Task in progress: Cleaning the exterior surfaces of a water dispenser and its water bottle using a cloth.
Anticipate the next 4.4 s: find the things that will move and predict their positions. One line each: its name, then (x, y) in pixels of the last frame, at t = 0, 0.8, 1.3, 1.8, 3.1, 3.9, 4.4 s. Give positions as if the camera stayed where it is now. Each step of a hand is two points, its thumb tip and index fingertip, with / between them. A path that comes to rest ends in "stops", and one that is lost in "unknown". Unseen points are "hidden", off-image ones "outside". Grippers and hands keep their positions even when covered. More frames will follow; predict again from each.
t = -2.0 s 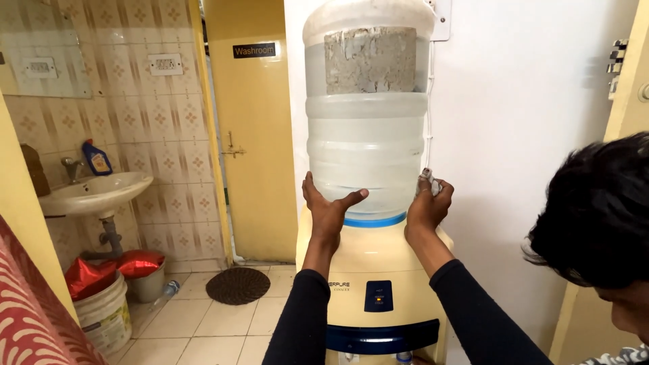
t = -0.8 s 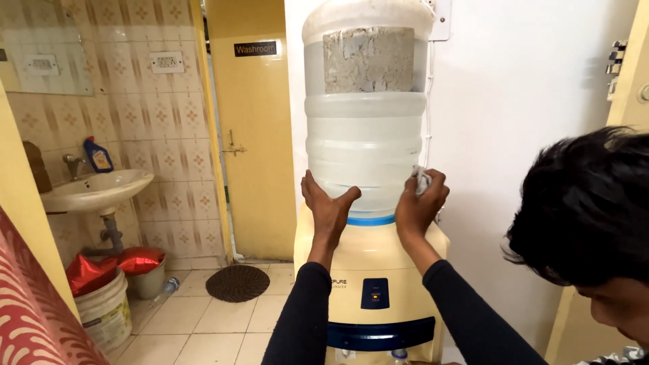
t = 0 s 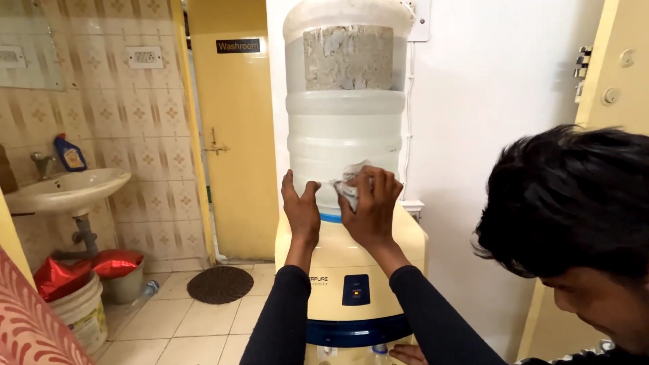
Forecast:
crumpled grey cloth: (350, 186) (400, 182) (401, 182) (395, 184) (378, 187) (399, 187) (402, 189)
left hand: (314, 182)/(289, 170) (316, 182)/(290, 169) (317, 184)/(292, 172) (316, 184)/(290, 171) (316, 184)/(289, 171) (357, 193)/(289, 177) (365, 195)/(293, 177)
right hand: (339, 199)/(346, 185) (394, 174)/(405, 178) (393, 175)/(404, 178) (385, 180)/(395, 179) (355, 192)/(385, 177) (389, 185)/(406, 185) (397, 183)/(407, 184)

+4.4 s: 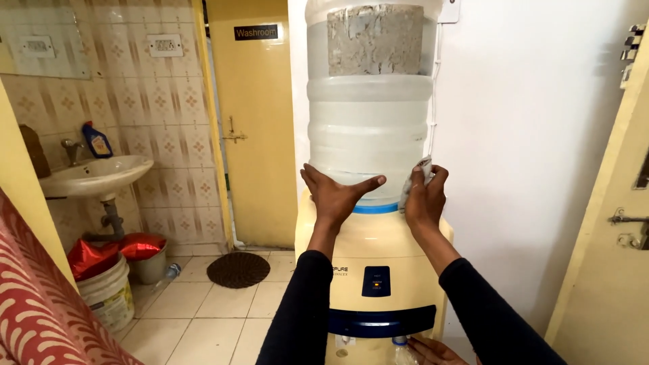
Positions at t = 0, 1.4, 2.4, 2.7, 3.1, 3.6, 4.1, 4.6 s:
crumpled grey cloth: (423, 174) (421, 179) (404, 150) (419, 149) (433, 150) (425, 154) (420, 155) (441, 152)
left hand: (384, 179)/(311, 160) (362, 168)/(316, 146) (360, 170)/(326, 150) (362, 169)/(329, 151) stops
right hand: (418, 168)/(427, 170) (429, 147)/(424, 149) (400, 154)/(404, 144) (412, 143)/(415, 143) (432, 136)/(424, 141) (418, 146)/(421, 144) (408, 148)/(412, 147) (433, 140)/(430, 147)

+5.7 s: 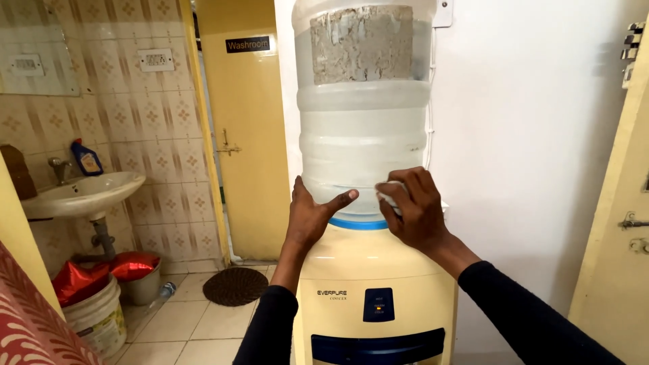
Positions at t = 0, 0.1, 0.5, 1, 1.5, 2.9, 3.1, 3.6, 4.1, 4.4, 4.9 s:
crumpled grey cloth: (388, 198) (379, 199) (390, 192) (424, 204) (429, 166) (419, 191) (431, 184) (438, 180) (439, 186) (441, 199) (413, 176)
left hand: (357, 194)/(320, 176) (356, 194)/(319, 176) (354, 192)/(318, 174) (358, 193)/(318, 173) (361, 198)/(322, 177) stops
right hand: (386, 194)/(386, 188) (375, 199)/(373, 193) (375, 198)/(374, 193) (430, 169)/(429, 178) (440, 153)/(432, 160) (404, 183)/(407, 175) (431, 164)/(434, 159) (436, 149)/(432, 145) (431, 156)/(422, 169) (441, 174)/(433, 184) (408, 191)/(411, 148)

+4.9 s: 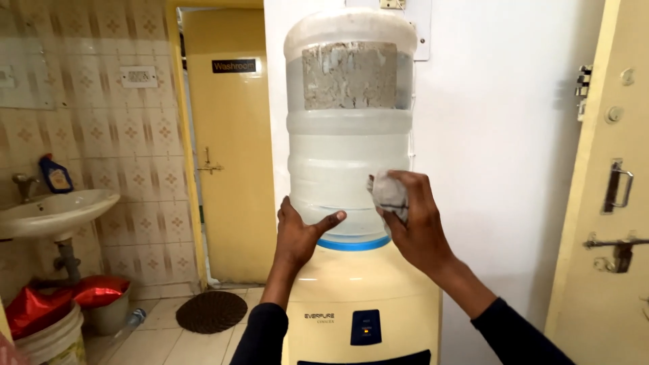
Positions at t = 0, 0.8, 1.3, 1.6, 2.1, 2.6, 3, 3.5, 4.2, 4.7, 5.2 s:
crumpled grey cloth: (388, 196) (396, 139) (418, 144) (412, 141) (415, 126) (315, 140) (288, 169) (285, 186) (346, 53) (331, 178) (334, 53)
left hand: (345, 217)/(300, 197) (345, 205)/(299, 188) (345, 208)/(290, 194) (341, 208)/(287, 194) (343, 211)/(287, 195) (322, 211)/(289, 187) (329, 219)/(310, 187) (320, 231)/(306, 200) (339, 209)/(283, 190) (335, 209)/(288, 191) (350, 211)/(291, 175)
right hand: (384, 210)/(387, 170) (406, 139)/(409, 121) (424, 139)/(424, 134) (415, 137)/(412, 126) (410, 146)/(418, 130) (299, 183)/(291, 150) (275, 220)/(282, 211) (282, 215)/(291, 212) (360, 71)/(343, 57) (333, 204)/(319, 187) (340, 80)/(319, 51)

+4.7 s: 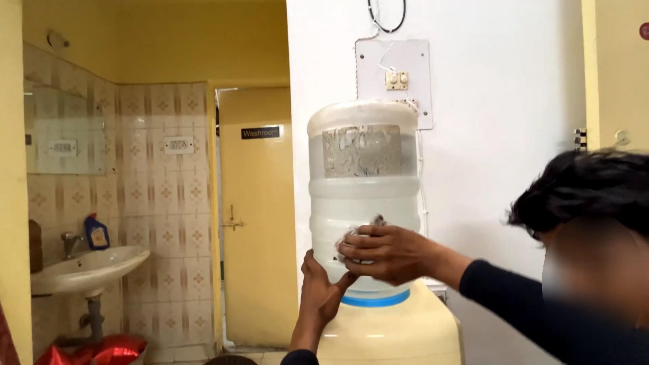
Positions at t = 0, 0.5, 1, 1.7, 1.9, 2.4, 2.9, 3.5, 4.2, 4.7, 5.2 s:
crumpled grey cloth: (357, 239) (359, 133) (363, 149) (436, 175) (440, 221) (388, 287) (382, 174) (355, 213) (401, 258) (402, 111) (398, 263)
left hand: (360, 268)/(315, 249) (375, 270)/(318, 235) (389, 292)/(339, 227) (394, 290)/(343, 224) (397, 291)/(346, 225) (387, 286)/(346, 226) (393, 293)/(337, 226) (391, 294)/(320, 234) (384, 299)/(323, 234) stops
right hand: (359, 264)/(346, 248) (363, 154)/(346, 132) (374, 183)/(355, 162) (426, 170)/(436, 177) (432, 216)/(440, 224) (384, 283)/(390, 276) (374, 188)/(368, 171) (364, 223)/(346, 218) (417, 284)/(391, 293) (408, 125)/(387, 120) (412, 265)/(385, 256)

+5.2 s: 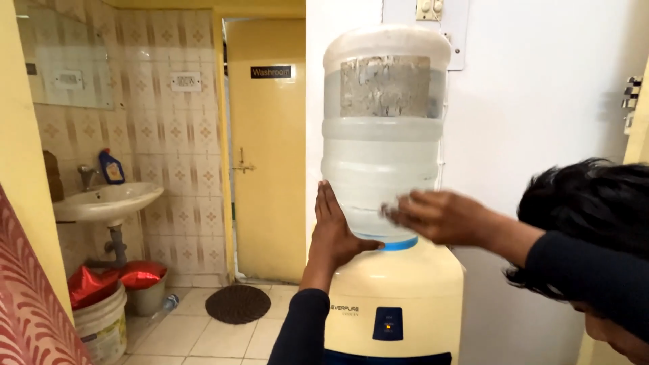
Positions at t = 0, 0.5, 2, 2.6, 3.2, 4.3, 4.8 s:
crumpled grey cloth: (398, 212) outside (375, 241) (384, 246) (398, 238) hidden hidden
left hand: (383, 249)/(323, 181) (383, 247)/(325, 183) (370, 243)/(318, 182) (375, 246)/(319, 186) (383, 260)/(394, 233) (312, 75)/(327, 90) (318, 155)/(336, 157)
right hand: (412, 215)/(385, 205) (426, 14)/(411, 4) (374, 251)/(373, 237) (383, 244)/(397, 239) (428, 205)/(418, 224) (444, 210)/(429, 211) (441, 209)/(425, 210)

